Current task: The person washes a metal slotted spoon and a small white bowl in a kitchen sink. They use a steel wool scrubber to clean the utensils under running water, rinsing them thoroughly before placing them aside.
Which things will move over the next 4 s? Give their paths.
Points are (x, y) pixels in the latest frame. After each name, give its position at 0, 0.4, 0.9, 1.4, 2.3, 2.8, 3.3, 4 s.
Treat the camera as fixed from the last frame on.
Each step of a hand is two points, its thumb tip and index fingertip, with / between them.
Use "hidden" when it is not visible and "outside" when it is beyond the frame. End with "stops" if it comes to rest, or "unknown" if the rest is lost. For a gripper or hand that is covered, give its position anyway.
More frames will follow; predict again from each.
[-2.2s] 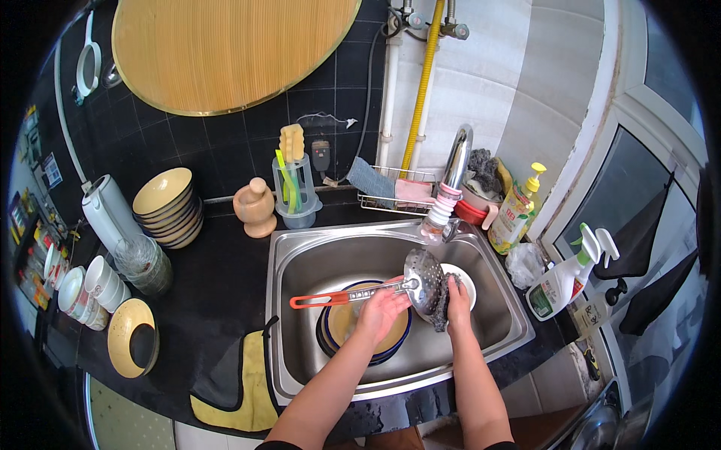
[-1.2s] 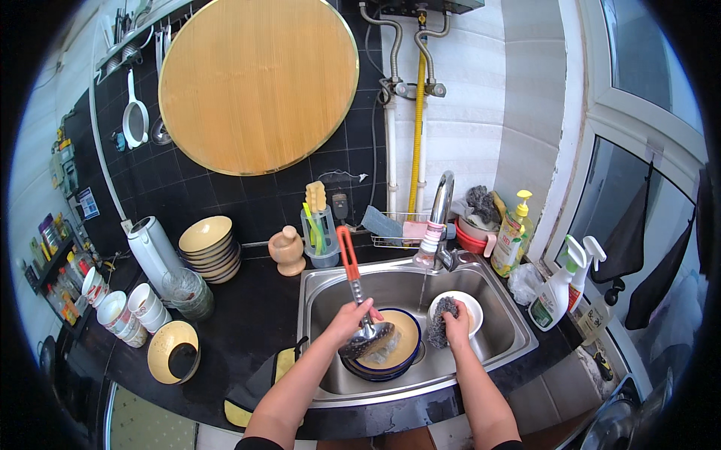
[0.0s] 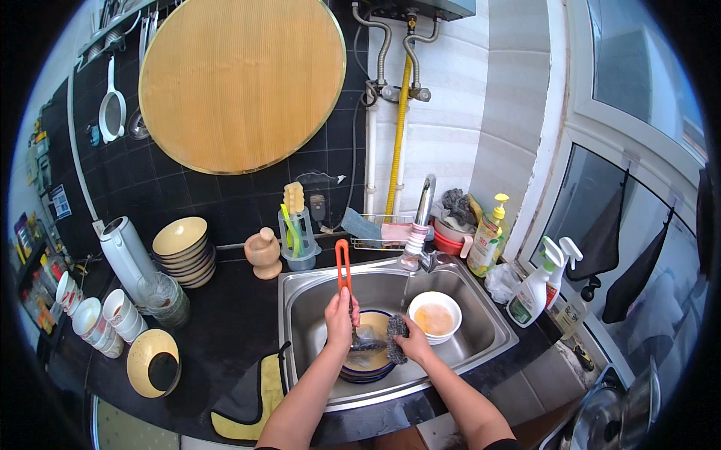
metal slotted spoon with orange handle: (350, 313) (344, 318) (357, 318) (367, 330) (352, 331) stops
steel wool scrubber: (395, 339) (389, 339) (373, 349) stops
white spray bottle with green label: (532, 292) (532, 292) (532, 292) (529, 293) (481, 311) (474, 326) (476, 327) (481, 332)
left hand: (342, 289)/(355, 301) (346, 278)/(355, 286) (374, 297)/(371, 308) (401, 324)/(383, 337) (390, 327)/(377, 334) (388, 332)/(377, 336) (390, 332)/(377, 338) (398, 325)/(376, 337)
right hand: (392, 336)/(402, 315) (393, 337)/(408, 317) (438, 338)/(449, 319) (533, 274)/(553, 269) (454, 315)/(451, 305) (416, 334)/(416, 321) (419, 333)/(418, 324) (427, 340)/(424, 329)

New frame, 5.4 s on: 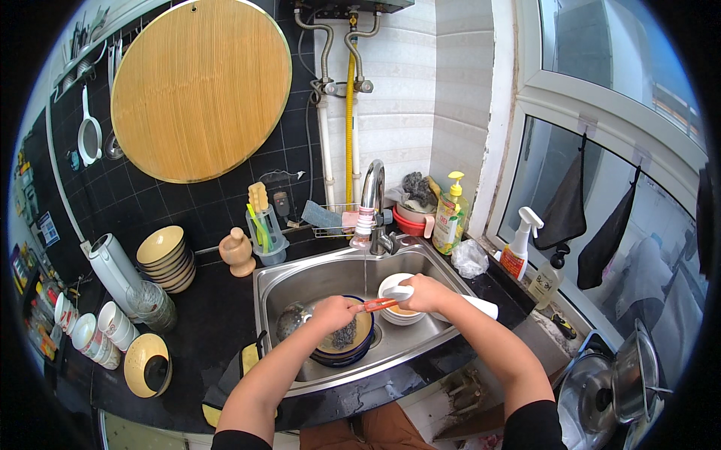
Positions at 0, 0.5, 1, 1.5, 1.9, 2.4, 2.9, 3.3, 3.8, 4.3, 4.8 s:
metal slotted spoon with orange handle: (327, 315) (332, 312) (318, 308) (303, 315) (284, 315) (282, 317) (286, 317) (300, 319) (303, 321) (313, 318) (316, 317)
steel wool scrubber: (344, 333) (344, 333) (344, 333) (344, 333) (344, 333) (345, 330) (361, 299) (339, 302) (358, 299) (375, 292) (389, 292)
white spray bottle with green label: (451, 303) (470, 277) (497, 271) stops
left hand: (365, 307)/(353, 315) (359, 305)/(345, 316) (351, 302)/(342, 306) (337, 313)/(327, 316) (315, 312)/(306, 316) (310, 310)/(301, 316) (315, 308)/(307, 314) (330, 311)/(321, 317) (337, 309)/(324, 317) (349, 307)/(336, 315) (353, 304)/(339, 312)
right hand: (399, 306)/(398, 296) (447, 258)/(448, 247) (494, 232)/(501, 227) (482, 270)/(502, 253) (358, 335)/(355, 336) (351, 336)/(345, 314) (357, 311)/(361, 288) (336, 316)/(331, 300) (363, 308)/(357, 292) (373, 306)/(370, 291) (387, 295)/(387, 282)

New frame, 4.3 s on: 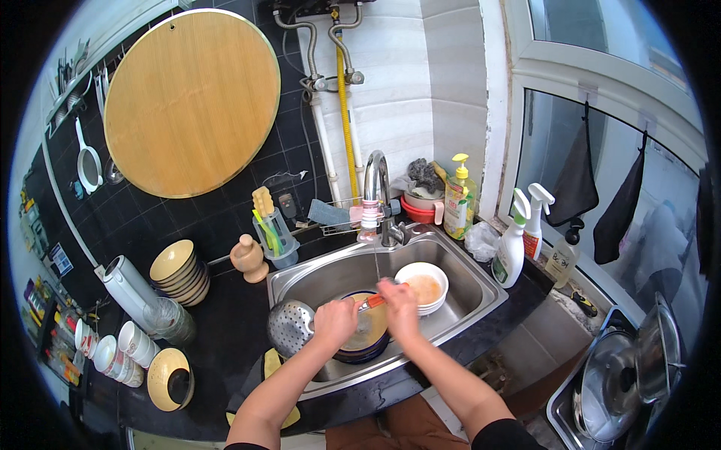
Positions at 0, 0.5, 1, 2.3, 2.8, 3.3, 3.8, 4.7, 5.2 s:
metal slotted spoon with orange handle: (327, 318) (329, 317) (331, 317) (345, 313) (345, 307) (345, 297) stops
steel wool scrubber: (386, 286) (400, 284) (378, 287) (393, 271) (372, 278) (413, 254) (383, 261) (389, 260) (409, 252)
left hand: (362, 304)/(350, 313) (365, 301)/(352, 310) (365, 302)/(353, 311) (365, 296)/(357, 313) (366, 287)/(359, 304) (368, 276)/(361, 292) stops
right hand: (386, 301)/(381, 285) (399, 288)/(398, 274) (381, 304)/(371, 290) (389, 285)/(389, 279) (376, 296)/(373, 289) (413, 256)/(414, 249) (383, 278)/(382, 272) (397, 272)/(394, 267) (410, 257)/(411, 253)

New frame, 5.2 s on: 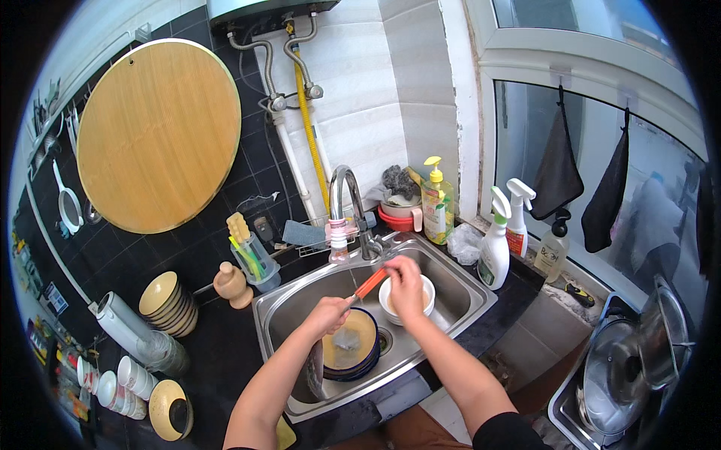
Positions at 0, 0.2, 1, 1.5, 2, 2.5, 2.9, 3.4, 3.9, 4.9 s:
steel wool scrubber: (389, 265) (363, 278) (371, 271) (390, 264) (357, 278) (359, 278) (370, 266) (358, 273) (391, 275) (371, 288)
right hand: (390, 270)/(390, 266) (372, 286)/(372, 284) (372, 278)/(374, 275) (385, 264)/(387, 259) (358, 296)/(358, 292) (362, 291)/(363, 287) (371, 275)/(373, 272) (368, 276)/(369, 270) (389, 281)/(389, 265) (374, 292)/(369, 287)

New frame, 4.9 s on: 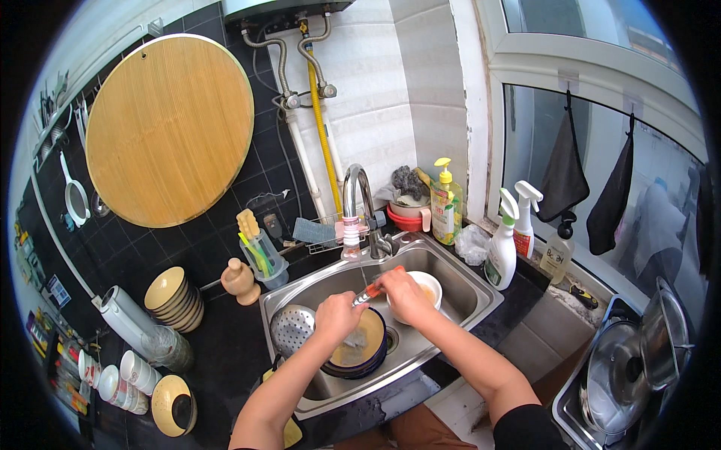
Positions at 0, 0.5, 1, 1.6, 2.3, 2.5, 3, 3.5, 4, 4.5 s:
steel wool scrubber: (381, 286) (373, 294) (389, 285) (381, 290) (390, 289) (375, 294) (387, 291) (375, 298) (394, 291) (419, 284)
right hand: (384, 290)/(379, 285) (382, 293)/(377, 288) (387, 292)/(383, 288) (384, 295)/(382, 291) (388, 295)/(384, 291) (384, 296)/(381, 293) (388, 297)/(383, 293) (386, 302)/(382, 298) (393, 298)/(388, 295) (418, 292)/(417, 283)

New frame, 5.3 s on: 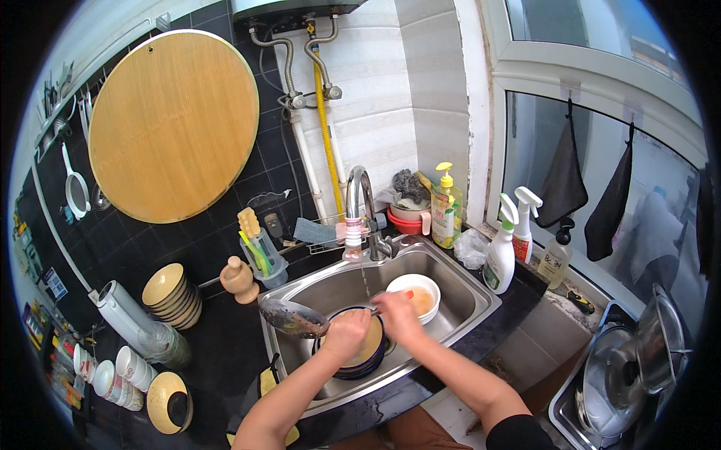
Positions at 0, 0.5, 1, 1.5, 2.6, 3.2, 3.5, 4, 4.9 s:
metal slotted spoon with orange handle: (336, 323) (325, 328) (326, 329) (322, 336) (322, 347) stops
steel wool scrubber: (380, 304) (394, 305) (383, 316) (374, 315) (349, 315) (367, 302) (364, 307) (349, 318) (353, 313)
left hand: (365, 323)/(363, 318) (359, 325)/(354, 319) (334, 311)/(359, 325) (351, 320)/(365, 318) (340, 322)/(356, 317) stops
right hand: (384, 307)/(379, 302) (390, 317)/(384, 305) (381, 325)/(376, 317) (377, 323)/(367, 315) (354, 327)/(351, 319) (367, 315)/(364, 311) (367, 318)/(364, 313) (358, 323)/(355, 320) (357, 322)/(355, 319)

